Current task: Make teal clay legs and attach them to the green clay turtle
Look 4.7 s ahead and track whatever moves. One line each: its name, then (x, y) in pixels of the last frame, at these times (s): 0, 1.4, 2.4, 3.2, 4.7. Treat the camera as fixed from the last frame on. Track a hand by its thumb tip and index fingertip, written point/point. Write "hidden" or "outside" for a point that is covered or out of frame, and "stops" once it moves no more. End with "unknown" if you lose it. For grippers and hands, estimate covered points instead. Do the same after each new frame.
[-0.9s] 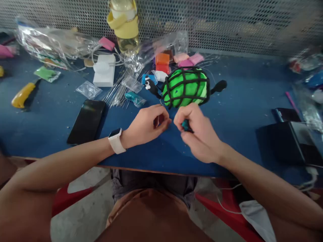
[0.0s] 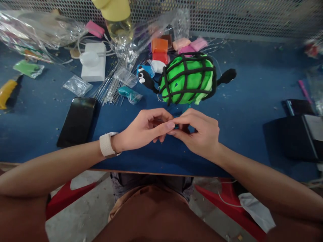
teal clay piece: (177, 126) (172, 120) (176, 120) (174, 121) (168, 122)
left hand: (184, 124)/(173, 128) (181, 126)/(172, 121) (181, 117)/(172, 128) (183, 123)/(173, 120) (182, 129)/(169, 121)
right hand: (165, 128)/(167, 127) (174, 122)/(170, 116) (171, 122)/(170, 121) (172, 124)/(172, 117) (168, 127)/(171, 120)

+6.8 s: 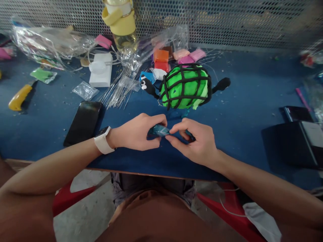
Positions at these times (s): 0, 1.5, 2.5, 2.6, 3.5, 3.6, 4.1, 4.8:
teal clay piece: (190, 136) hidden (187, 136) (186, 136) (213, 132) (217, 132) (194, 137) (185, 141)
left hand: (158, 138)/(163, 132) (163, 148)/(158, 144) (166, 141)/(157, 141) (166, 141)/(157, 140) (165, 139)/(158, 139) (164, 139)/(158, 140) (168, 137)/(161, 136) (164, 138)/(160, 137)
right hand: (167, 135)/(170, 136) (164, 144)/(158, 143) (165, 135)/(167, 133) (165, 135)/(167, 133) (180, 129)/(187, 140) (216, 113)/(211, 129) (173, 134)/(171, 133) (166, 140)/(159, 131)

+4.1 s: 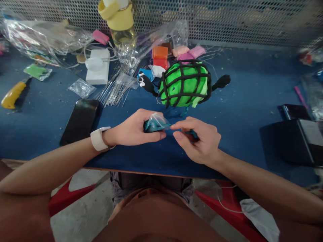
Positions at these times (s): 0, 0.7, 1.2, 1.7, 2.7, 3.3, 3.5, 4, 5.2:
teal clay piece: (193, 135) (184, 139) (185, 139) (193, 132) (188, 131) (187, 133) (189, 131) (194, 128) (203, 122)
small plastic bag of teal clay: (156, 124) (155, 125) (154, 127) (159, 129) (155, 126) (155, 126) (163, 126) (166, 126) (171, 124)
left hand: (167, 136)/(160, 134) (163, 136)/(159, 135) (164, 137)/(159, 136) (169, 141)/(165, 138) (162, 125)/(163, 128) (162, 126)/(162, 130) (163, 125)/(163, 129) (162, 124)/(163, 129) (165, 122)/(161, 127)
right hand: (172, 132)/(170, 131) (165, 138)/(158, 129) (166, 136)/(158, 126) (165, 130)/(169, 128) (170, 125)/(168, 127) (170, 127)/(169, 129) (172, 125)/(172, 128) (175, 123)/(176, 126) (187, 114)/(187, 121)

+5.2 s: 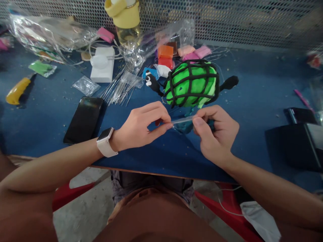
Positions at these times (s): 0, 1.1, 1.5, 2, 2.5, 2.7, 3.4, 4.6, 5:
teal clay piece: (210, 124) (188, 134) (181, 137) (177, 126) (172, 130) (175, 129) (175, 124) (169, 113) (169, 125)
small plastic bag of teal clay: (183, 125) (160, 118) (141, 103) (116, 85) stops
left hand: (171, 122)/(167, 127) (156, 122)/(162, 122) (126, 90)/(134, 86) (166, 122)/(164, 127) (174, 132)/(177, 128) (175, 130)/(176, 126) (170, 124)/(181, 121) (171, 113)/(176, 114) (176, 131)/(174, 123)
right hand: (194, 114)/(193, 121) (188, 123)/(186, 120) (175, 142)/(172, 143) (170, 127)/(165, 133) (171, 131)/(174, 144) (177, 123)/(174, 142) (168, 128)/(175, 131) (176, 121)/(173, 131) (171, 126)/(176, 127)

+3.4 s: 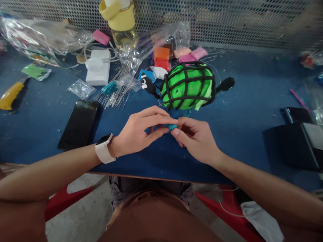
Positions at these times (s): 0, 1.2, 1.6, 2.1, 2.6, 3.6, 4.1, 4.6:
teal clay piece: (172, 127) (165, 116) (166, 128) (167, 127) (172, 125) (173, 124) (174, 126) (175, 126)
left hand: (167, 127)/(178, 124) (168, 116)/(173, 117) (174, 134)/(171, 126) (170, 129)/(171, 125) (170, 129)/(175, 122) (174, 131)/(173, 121) (177, 133)/(175, 125) (179, 131)/(174, 126)
right hand: (165, 132)/(173, 134) (173, 125)/(171, 134) (168, 130)/(173, 130) (172, 131)/(169, 122) (173, 128)/(174, 125) (174, 128)/(176, 123) (174, 128)/(173, 125) (172, 128)/(172, 125)

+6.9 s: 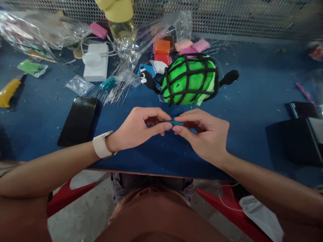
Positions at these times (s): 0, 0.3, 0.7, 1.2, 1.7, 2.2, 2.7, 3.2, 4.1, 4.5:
teal clay piece: (175, 123) (175, 125) (176, 128) (173, 116) (176, 112) stops
left hand: (185, 130)/(173, 126) (183, 132)/(172, 126) (162, 119)/(163, 121) (160, 122)/(166, 117) (164, 122)/(171, 116) (164, 125)/(169, 123) (169, 130)/(173, 117) (167, 131)/(171, 121) stops
right hand: (169, 126)/(173, 120) (168, 129)/(174, 118) (173, 126)/(176, 122) (170, 118)/(184, 124) (176, 115)/(183, 120) (176, 114)/(180, 121) (175, 111)/(177, 113) (175, 110)/(184, 120) (172, 110)/(182, 112) (172, 111)/(181, 113)

